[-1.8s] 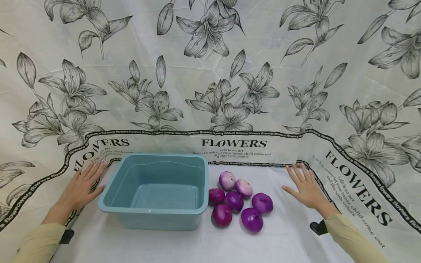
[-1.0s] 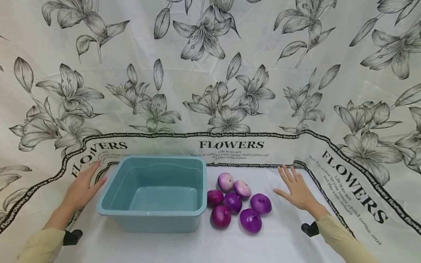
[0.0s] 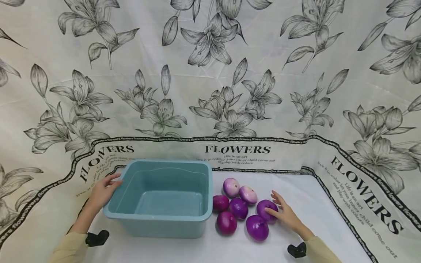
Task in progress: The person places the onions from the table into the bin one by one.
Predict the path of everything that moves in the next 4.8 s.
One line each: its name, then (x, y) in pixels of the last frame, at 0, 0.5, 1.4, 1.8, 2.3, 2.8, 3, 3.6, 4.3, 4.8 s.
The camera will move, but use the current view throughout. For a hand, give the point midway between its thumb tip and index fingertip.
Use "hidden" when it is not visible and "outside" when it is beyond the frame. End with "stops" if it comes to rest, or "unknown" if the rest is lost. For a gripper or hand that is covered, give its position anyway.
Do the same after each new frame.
purple onion: (267, 210) (266, 210) (265, 208) (265, 201) (259, 190) (251, 167) (240, 164) (200, 173) (161, 171) (155, 184)
right hand: (275, 197) (270, 200) (266, 202) (265, 197) (259, 186) (249, 165) (237, 163) (198, 173) (161, 173) (157, 185)

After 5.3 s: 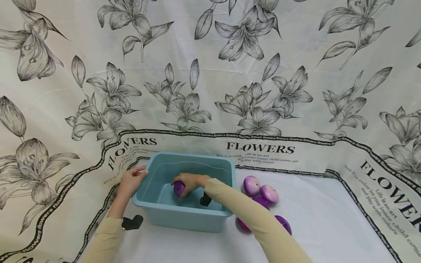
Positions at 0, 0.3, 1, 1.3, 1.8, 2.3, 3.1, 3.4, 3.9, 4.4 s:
purple onion: (180, 188) (182, 191) (190, 189) stops
right hand: (183, 191) (185, 193) (193, 185) (196, 183) (203, 180) (222, 174) (266, 175) (274, 187) (282, 202) (283, 221)

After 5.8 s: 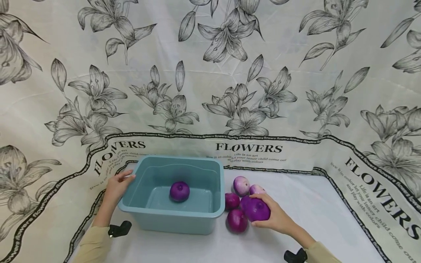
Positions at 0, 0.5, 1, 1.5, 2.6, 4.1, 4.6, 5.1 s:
large purple onion: (255, 209) (239, 186) (207, 173) (182, 172) (162, 180) (162, 189) stops
right hand: (256, 208) (238, 187) (206, 175) (183, 174) (165, 181) (168, 187) (173, 176) (194, 164)

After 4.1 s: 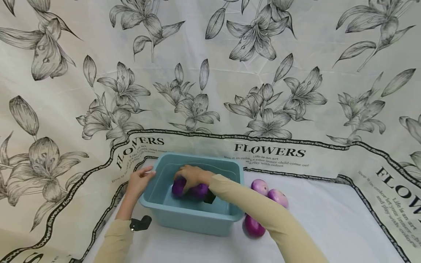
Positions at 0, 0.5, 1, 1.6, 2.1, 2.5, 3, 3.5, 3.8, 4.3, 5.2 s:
pale pink onion: (278, 199) (278, 199) (278, 199) (278, 199) (278, 199) (278, 199) (278, 199) (278, 195) (278, 195) (278, 195) (281, 181)
right hand: (186, 185) (192, 175) (215, 164) (249, 160) (274, 176) (286, 183) (286, 189) (280, 191) (279, 191) (279, 191) (280, 177)

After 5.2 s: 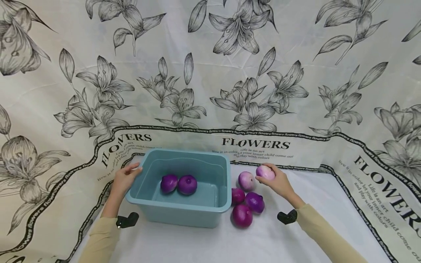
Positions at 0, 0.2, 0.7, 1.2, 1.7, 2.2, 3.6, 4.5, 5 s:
pale pink onion: (265, 173) (260, 169) (240, 160) (202, 162) (180, 164) (175, 167) (175, 174) stops
right hand: (266, 170) (260, 166) (239, 159) (201, 162) (181, 166) (176, 168) (177, 175) (211, 140) (243, 142)

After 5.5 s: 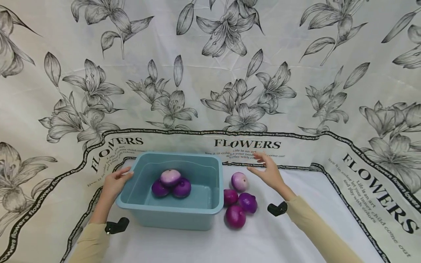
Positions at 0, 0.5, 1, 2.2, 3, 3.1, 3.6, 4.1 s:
small purple onion: (247, 202) (247, 202) (247, 202) (246, 200) (252, 194) (253, 191) (249, 166) (217, 159)
right hand: (257, 160) (261, 182) (253, 194) (248, 196) (254, 189) (254, 186) (249, 161) (216, 158)

